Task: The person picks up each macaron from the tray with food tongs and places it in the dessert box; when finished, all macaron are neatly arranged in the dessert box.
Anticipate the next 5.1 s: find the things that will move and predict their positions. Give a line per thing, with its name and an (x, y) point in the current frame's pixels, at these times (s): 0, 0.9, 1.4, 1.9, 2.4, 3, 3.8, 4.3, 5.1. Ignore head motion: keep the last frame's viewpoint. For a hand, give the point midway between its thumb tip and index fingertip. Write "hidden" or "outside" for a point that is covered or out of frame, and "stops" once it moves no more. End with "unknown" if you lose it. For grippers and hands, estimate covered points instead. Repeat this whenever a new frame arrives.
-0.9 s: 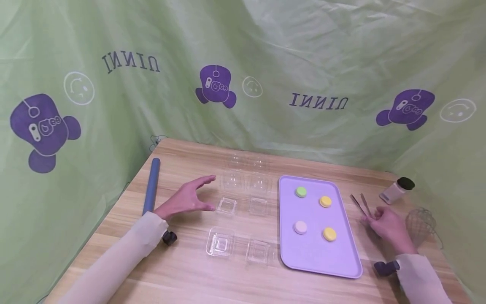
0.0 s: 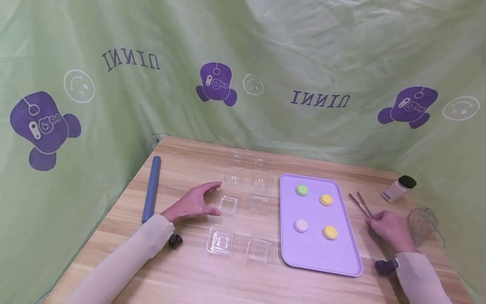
metal food tongs: (364, 209) (378, 186) (376, 182) (361, 179) (342, 177) (331, 181) (321, 190) (320, 193) (325, 188)
green macaron: (302, 190) (302, 190) (302, 190) (302, 190) (302, 190) (302, 190) (302, 190) (302, 190) (306, 181)
right hand: (372, 222) (388, 196) (384, 190) (367, 184) (350, 182) (338, 184) (331, 194) (328, 198) (332, 191)

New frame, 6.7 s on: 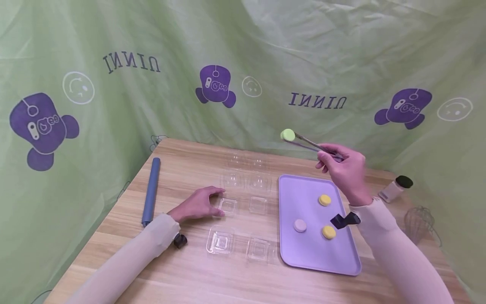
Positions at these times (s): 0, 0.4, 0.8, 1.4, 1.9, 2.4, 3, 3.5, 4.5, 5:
metal food tongs: (312, 146) (291, 147) (268, 160) (254, 176) (247, 191) (244, 200) (241, 202) (239, 202) (245, 199) (258, 187)
green macaron: (288, 135) (267, 139) (243, 155) (231, 175) (228, 191) (228, 203) stops
right hand: (319, 149) (299, 151) (275, 163) (259, 179) (253, 193) (251, 202) (247, 206) (244, 206) (251, 201) (262, 189)

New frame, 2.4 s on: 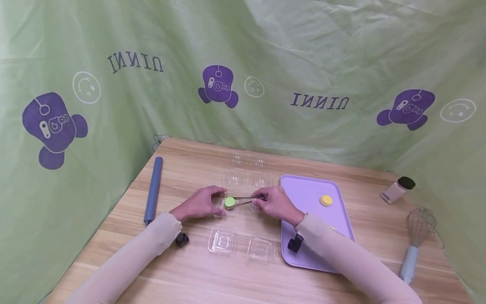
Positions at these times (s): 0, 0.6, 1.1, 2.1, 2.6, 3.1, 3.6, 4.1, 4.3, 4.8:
metal food tongs: (246, 200) (243, 202) (241, 202) (247, 199) (260, 187) (272, 178) (291, 173) (310, 172) (317, 171) (325, 171)
right hand: (253, 201) (249, 206) (245, 206) (253, 201) (264, 189) (277, 182) (297, 177) (317, 176) (323, 176) (332, 176)

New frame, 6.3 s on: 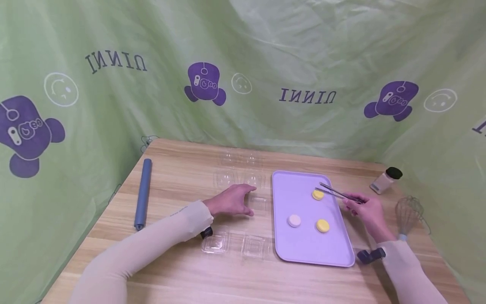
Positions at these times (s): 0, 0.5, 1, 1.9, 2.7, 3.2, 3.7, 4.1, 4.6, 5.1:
metal food tongs: (339, 194) (337, 199) (336, 200) (336, 199) (350, 172) (349, 154) (320, 159) (304, 167) (286, 187) (277, 198)
yellow macaron: (317, 194) (317, 194) (318, 194) (319, 193) (332, 162) (329, 142) (298, 148) (282, 161) (266, 186) (259, 200)
right hand: (345, 198) (347, 203) (344, 204) (346, 204) (358, 177) (356, 158) (326, 161) (310, 171) (293, 189) (285, 199)

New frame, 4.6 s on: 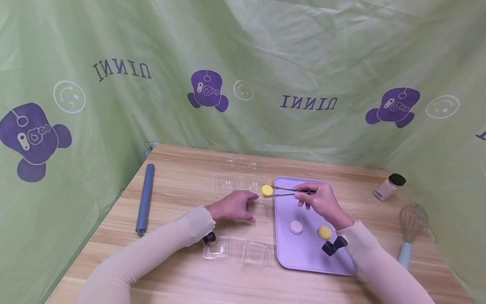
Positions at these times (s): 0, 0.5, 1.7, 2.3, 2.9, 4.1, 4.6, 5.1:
metal food tongs: (287, 192) (278, 203) (274, 206) (275, 206) (274, 205) (278, 202) (280, 200) (282, 199)
yellow macaron: (267, 191) (260, 205) (259, 209) stops
left hand: (257, 210) (257, 210) (257, 210) (257, 210) (257, 210) (219, 224) (213, 241) (215, 246)
right hand: (294, 194) (286, 204) (283, 207) (285, 207) (285, 206) (286, 204) (287, 202) (289, 201)

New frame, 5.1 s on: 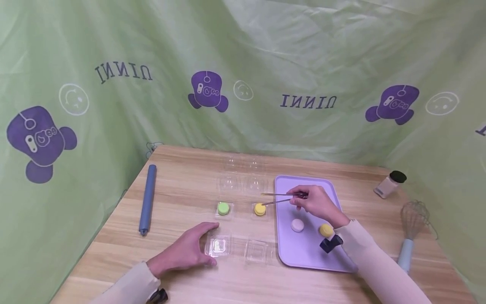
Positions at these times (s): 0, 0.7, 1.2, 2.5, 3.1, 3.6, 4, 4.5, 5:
metal food tongs: (283, 198) (287, 190) (312, 178) (324, 225) (317, 225) (317, 225) (317, 225) (324, 212) (337, 188)
pale pink macaron: (298, 225) (298, 225) (298, 225) (298, 225) (298, 225) (297, 224) (296, 224) (303, 207) (315, 177)
right hand: (289, 199) (293, 192) (319, 181) (334, 228) (324, 228) (325, 229) (324, 229) (332, 215) (345, 192)

